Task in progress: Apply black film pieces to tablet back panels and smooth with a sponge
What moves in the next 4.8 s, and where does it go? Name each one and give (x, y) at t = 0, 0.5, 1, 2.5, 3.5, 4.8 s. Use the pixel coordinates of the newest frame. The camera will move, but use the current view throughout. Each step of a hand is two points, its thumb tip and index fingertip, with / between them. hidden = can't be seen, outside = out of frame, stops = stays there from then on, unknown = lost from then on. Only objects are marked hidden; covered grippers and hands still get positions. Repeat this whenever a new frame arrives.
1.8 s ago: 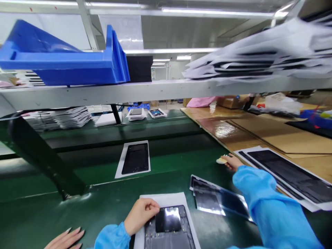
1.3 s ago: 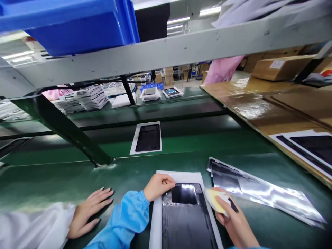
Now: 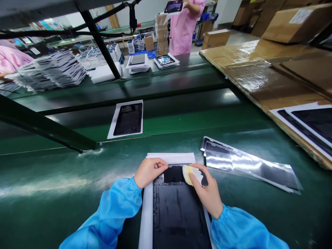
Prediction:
left hand: (166, 166)/(167, 167) (165, 166)/(167, 168) (166, 167)/(167, 168) (166, 171)/(168, 166) (163, 184)/(167, 175) (161, 188)/(166, 183)

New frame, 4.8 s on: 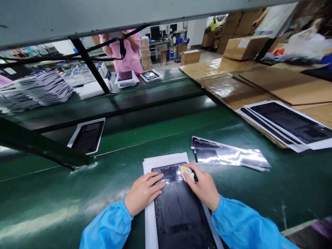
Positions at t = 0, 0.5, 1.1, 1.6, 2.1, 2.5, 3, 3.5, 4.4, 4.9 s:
yellow and white sponge: (188, 174) (194, 168) (193, 175) (187, 185) (210, 166) (195, 172) (196, 174) (225, 176) (220, 177) (226, 194)
black tablet back panel on white sheet: (179, 209) (179, 209) (179, 209) (177, 201) (183, 177) (197, 105) (194, 111) (183, 115) stops
small black film piece: (171, 175) (171, 175) (171, 175) (171, 175) (197, 148) hidden hidden hidden hidden hidden
small black film piece: hidden hidden hidden hidden hidden hidden hidden hidden (222, 148) (198, 173)
left hand: (161, 190)/(165, 184) (167, 167)/(166, 165) (169, 161)/(166, 160) (169, 160)/(168, 161) (169, 161)/(172, 155) (189, 99)/(187, 99) (198, 114)/(197, 111) (207, 164)/(209, 150) (223, 149)/(230, 146) (197, 179)/(204, 172)
right hand: (185, 172)/(182, 168) (194, 168)/(193, 162) (193, 168)/(188, 168) (189, 177)/(181, 177) (216, 162)/(208, 159) (195, 171)/(189, 170) (195, 173)/(188, 171) (223, 169)/(218, 170) (217, 170)/(213, 170) (225, 183)/(205, 176)

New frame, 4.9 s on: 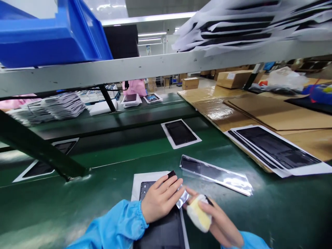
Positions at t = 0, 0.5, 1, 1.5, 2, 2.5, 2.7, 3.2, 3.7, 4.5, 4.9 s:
yellow and white sponge: (200, 212) (174, 209) (170, 205) (174, 186) (174, 186) (173, 188) (173, 188) (173, 188) (171, 189) stops
small black film piece: (178, 190) (162, 194) (161, 191) (159, 187) (159, 190) stops
left hand: (176, 195)/(184, 189) (153, 193)/(158, 182) (150, 186)/(153, 187) (149, 182)/(151, 181) (150, 184)/(152, 184) (151, 185)/(153, 184) (151, 185)/(153, 185) (151, 185)/(153, 185) (151, 185)/(153, 185) (151, 188)/(154, 185) (151, 188)/(154, 185)
right hand: (199, 199)/(185, 193) (169, 203)/(167, 207) (170, 199)/(166, 199) (172, 180)/(172, 182) (171, 182)/(172, 179) (171, 184)/(171, 181) (171, 184)/(171, 181) (171, 184)/(171, 181) (170, 186)/(170, 183) stops

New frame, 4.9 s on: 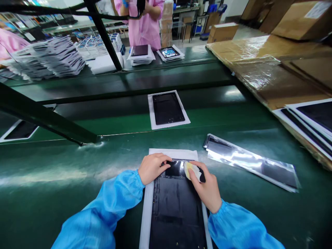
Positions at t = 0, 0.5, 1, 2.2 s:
yellow and white sponge: (192, 171) (192, 172) (182, 168) (187, 168)
left hand: (168, 164)/(171, 162) (167, 168)/(168, 160) (161, 186)/(170, 175) (162, 182)/(169, 170)
right hand: (191, 169)/(190, 165) (191, 169)/(190, 165) (179, 166)/(177, 161) (190, 168)/(187, 163)

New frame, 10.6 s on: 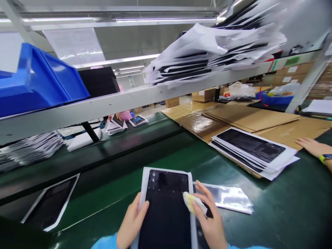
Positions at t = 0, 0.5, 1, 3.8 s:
yellow and white sponge: (193, 203) (181, 214) (170, 223) hidden
black tablet back panel on white sheet: (166, 214) (180, 144) (176, 147) (176, 147)
left hand: (147, 202)/(150, 192) (175, 137)/(172, 137) (175, 164)/(175, 164) unknown

